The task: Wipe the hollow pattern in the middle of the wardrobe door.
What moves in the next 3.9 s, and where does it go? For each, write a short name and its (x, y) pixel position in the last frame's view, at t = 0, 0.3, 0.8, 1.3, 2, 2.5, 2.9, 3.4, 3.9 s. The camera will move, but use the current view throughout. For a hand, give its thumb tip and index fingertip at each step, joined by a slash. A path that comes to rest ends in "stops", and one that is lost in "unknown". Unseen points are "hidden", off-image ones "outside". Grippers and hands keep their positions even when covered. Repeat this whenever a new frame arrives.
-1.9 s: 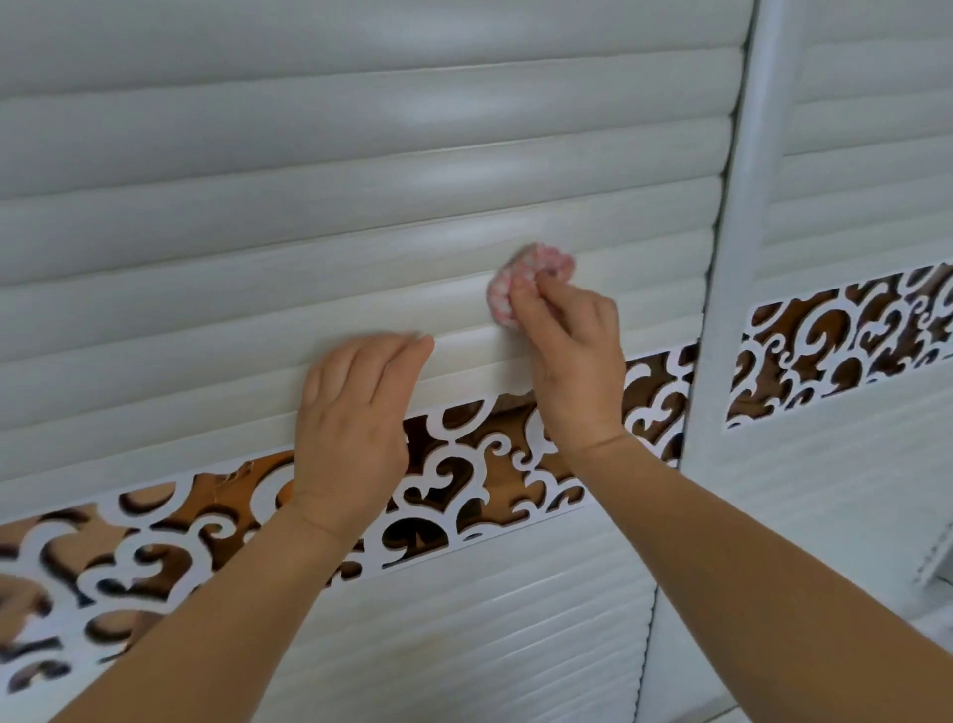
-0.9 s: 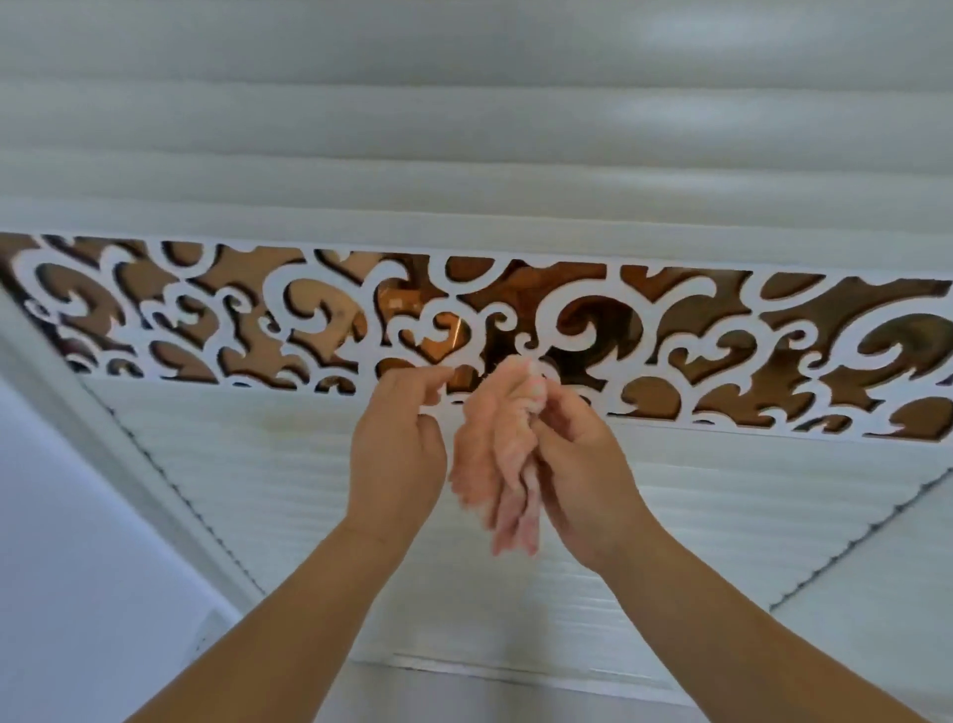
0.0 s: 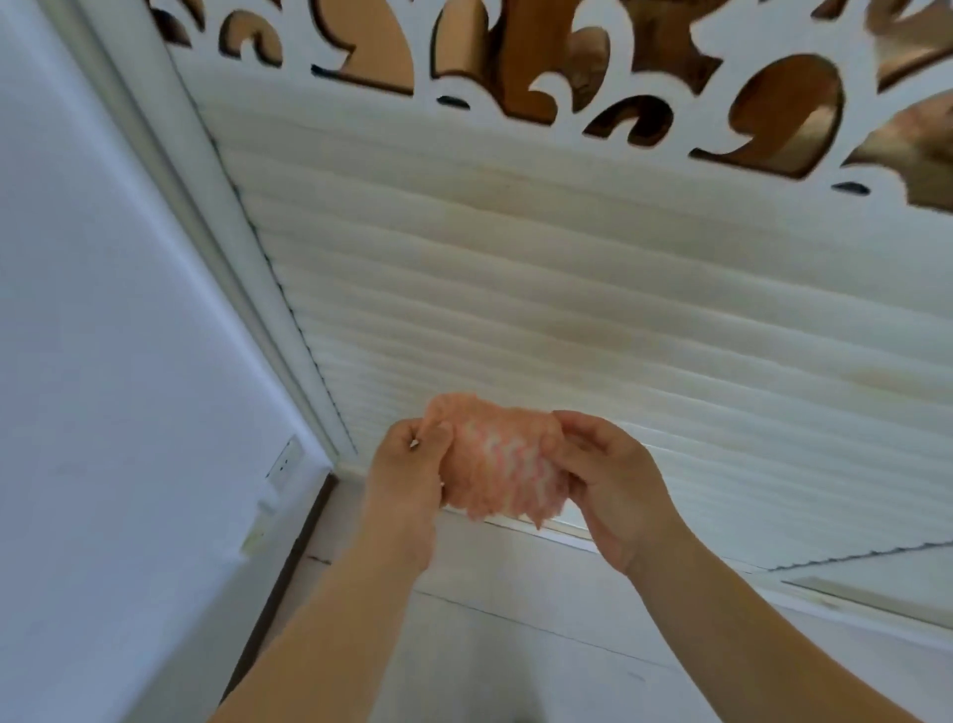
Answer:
pink and white rag: (499, 462) (501, 463) (477, 383) (476, 339) (479, 193) (534, 196) (490, 191) (481, 224) (447, 213)
left hand: (444, 425)/(453, 429) (486, 456)/(479, 426) (466, 372)/(469, 371) (424, 340)/(497, 339) (367, 265)/(353, 198) (359, 266)/(335, 200) (354, 270)/(324, 206) (349, 272)/(307, 210) (356, 279)/(316, 214)
right hand: (542, 443)/(543, 420) (533, 453)/(538, 440) (506, 384)/(494, 379) (497, 351)/(492, 319) (467, 236)/(455, 178) (530, 234)/(521, 185) (478, 210)/(471, 175) (488, 229)/(474, 196) (438, 218)/(428, 184)

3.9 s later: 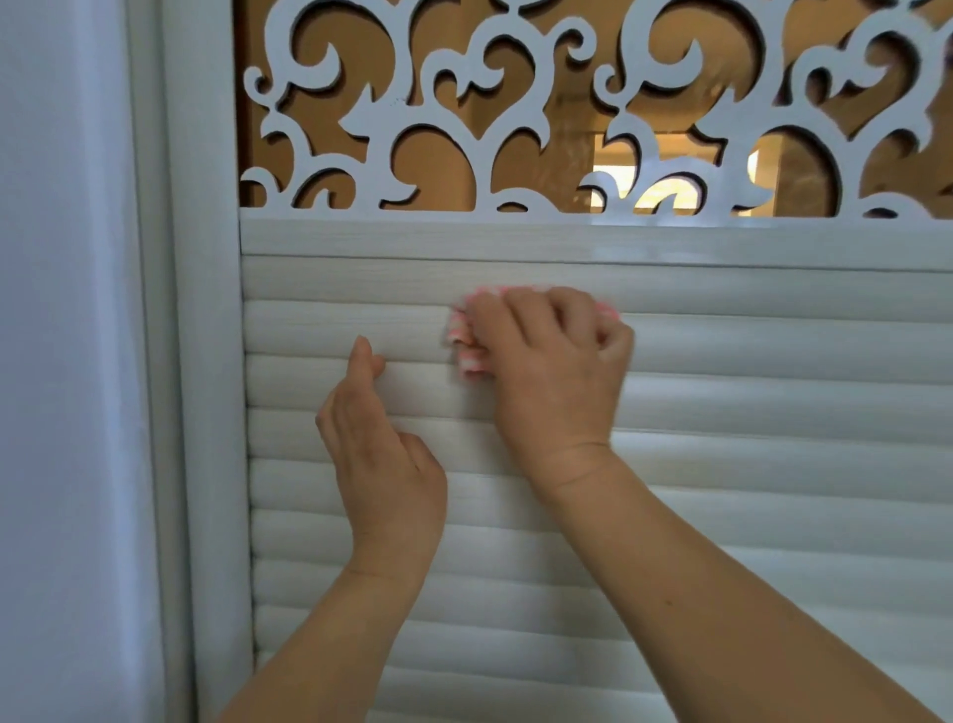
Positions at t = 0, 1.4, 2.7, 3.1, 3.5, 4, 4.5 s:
pink and white rag: (506, 321) (446, 295) (330, 476) (278, 378) (340, 380) (334, 384) (331, 384)
left hand: (381, 443)/(349, 346) (362, 455)/(330, 347) (253, 557)/(220, 460) (266, 543)/(235, 450) (272, 529)/(242, 434) (273, 522)/(245, 419) (289, 500)/(255, 407)
right hand: (499, 322)/(483, 297) (482, 326)/(451, 267) (338, 498)/(313, 461) (318, 394)/(290, 353) (368, 396)/(351, 362) (360, 398)/(353, 365) (345, 394)/(349, 357)

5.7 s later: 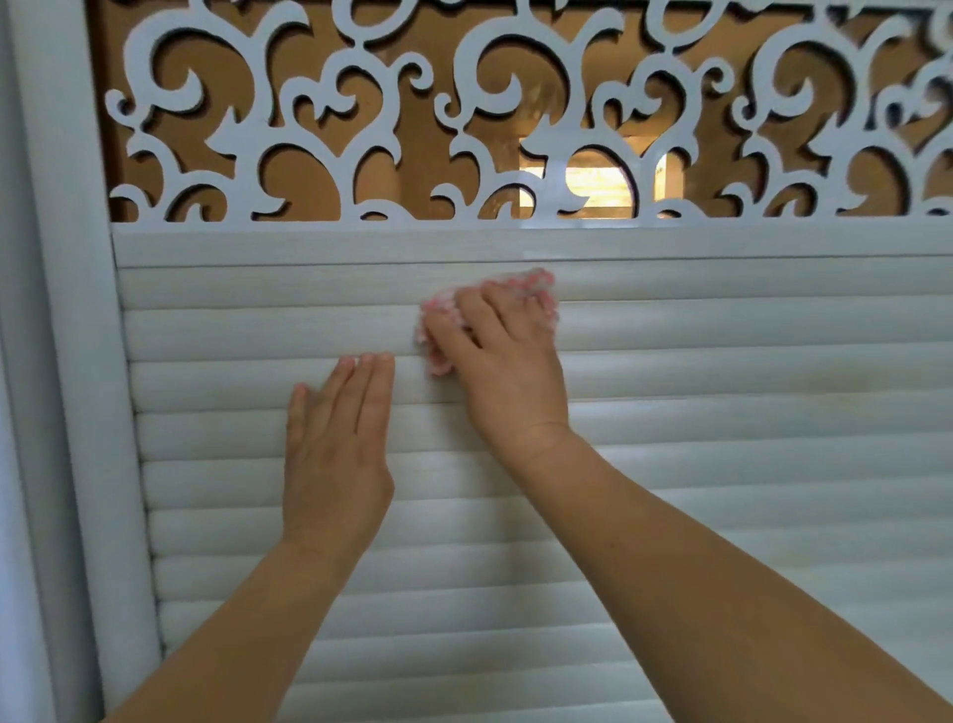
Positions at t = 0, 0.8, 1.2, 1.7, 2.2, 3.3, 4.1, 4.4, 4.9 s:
pink and white rag: (485, 310) (582, 381) (475, 418) (590, 428) (541, 461) (456, 412) (328, 395) (299, 517) (378, 546)
left hand: (349, 437)/(372, 359) (348, 443)/(375, 361) (324, 445)/(362, 355) (330, 453)/(362, 362) (330, 450)/(366, 368) (275, 440)/(308, 353) (157, 507)/(173, 392) (151, 526)/(169, 415) (299, 553)/(332, 477)
right hand: (462, 344)/(444, 319) (570, 389)/(557, 363) (473, 429)/(453, 407) (589, 438)/(574, 406) (532, 476)/(514, 444) (438, 430)/(409, 402) (302, 433)/(275, 416) (268, 581)/(244, 554) (369, 602)/(339, 588)

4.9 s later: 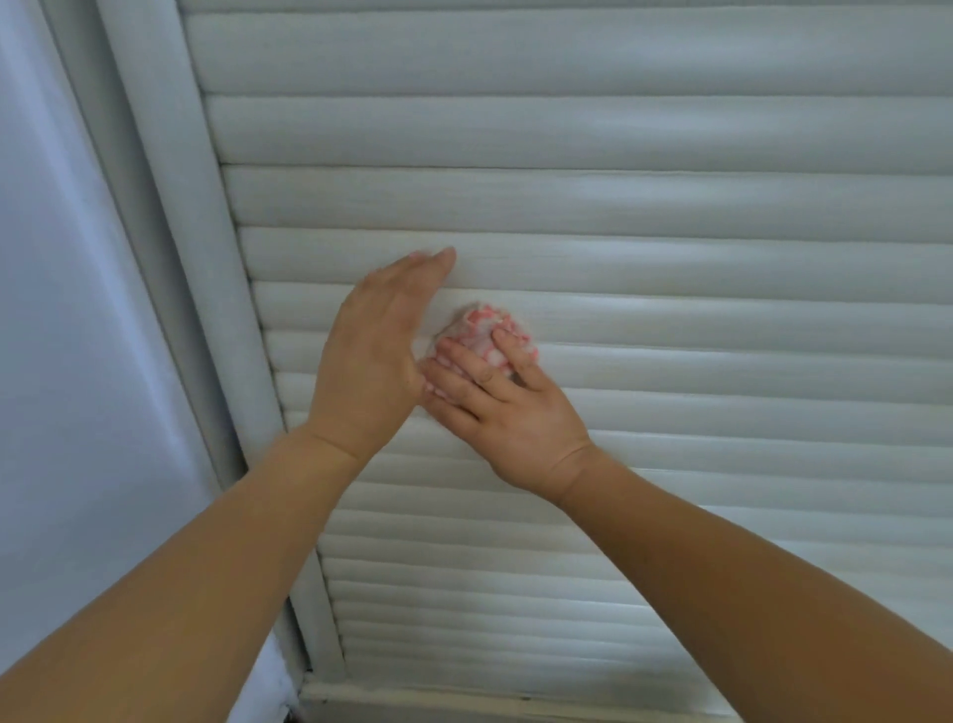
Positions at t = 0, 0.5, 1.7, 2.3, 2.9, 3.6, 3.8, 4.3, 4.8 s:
pink and white rag: (479, 341) (771, 371) (750, 316) (940, 263) outside outside outside outside outside
left hand: (412, 326)/(439, 255) (471, 366)/(534, 272) (666, 292)/(741, 226) (828, 256)/(926, 172) (908, 255)/outside (916, 240)/outside (899, 234)/outside (918, 219)/outside (893, 243)/outside
right hand: (472, 390)/(439, 378) (805, 407)/(751, 348) (742, 324)/(717, 285) outside/(910, 231) outside outside outside outside outside

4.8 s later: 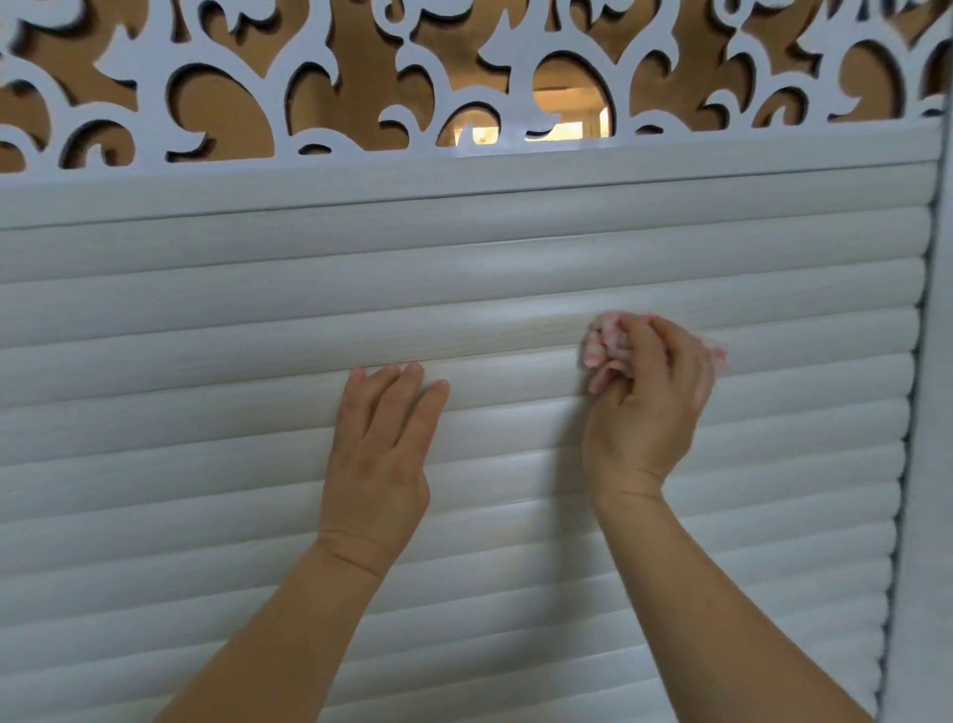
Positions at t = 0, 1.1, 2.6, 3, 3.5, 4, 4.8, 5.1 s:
pink and white rag: (625, 349) (551, 303) (800, 208) (796, 305) (667, 441) (602, 460) (689, 478) (672, 488)
left hand: (382, 419)/(426, 375) (379, 418)/(417, 379) (534, 380)/(547, 325) (523, 408)/(544, 339) (477, 500)/(496, 430) (478, 510)/(498, 434) (455, 542)/(479, 464) (413, 587)/(427, 499)
right hand: (625, 357)/(625, 318) (538, 326)/(532, 290) (783, 221)/(796, 170) (784, 317)/(786, 284) (671, 463)/(654, 425) (602, 483)/(590, 442) (689, 491)/(675, 476) (656, 495)/(650, 487)

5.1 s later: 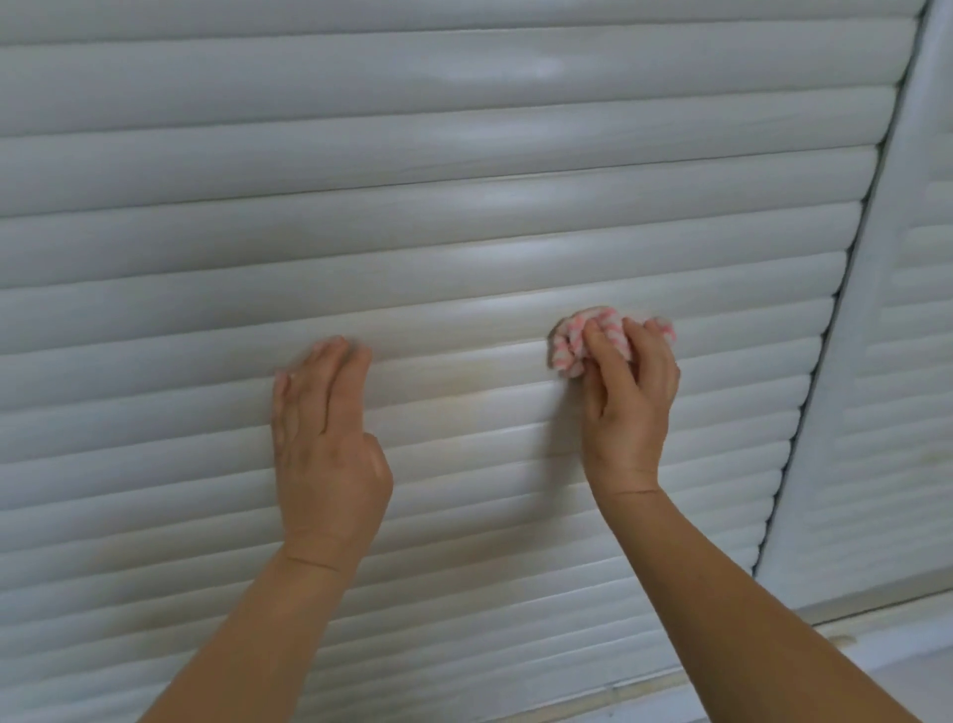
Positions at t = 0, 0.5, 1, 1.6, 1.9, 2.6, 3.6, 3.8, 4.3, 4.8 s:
pink and white rag: (600, 340) (387, 374) (481, 359) (375, 376) (346, 384) (386, 376) (420, 413) (464, 400) (663, 362) (674, 334)
left hand: (335, 431)/(346, 349) (258, 457)/(273, 355) (249, 450)/(270, 353) (260, 448)/(274, 355) (252, 451)/(271, 356) (259, 462)/(269, 358) (283, 468)/(283, 364) (378, 456)/(404, 376) (392, 466)/(433, 367) (404, 479)/(448, 374)
right hand: (584, 347)/(579, 340) (375, 402)/(352, 360) (458, 357)/(465, 345) (379, 366)/(369, 351) (361, 375)/(351, 361) (378, 381)/(368, 361) (420, 424)/(406, 402) (451, 411)/(435, 393) (684, 371)/(672, 347) (656, 370)/(649, 318)

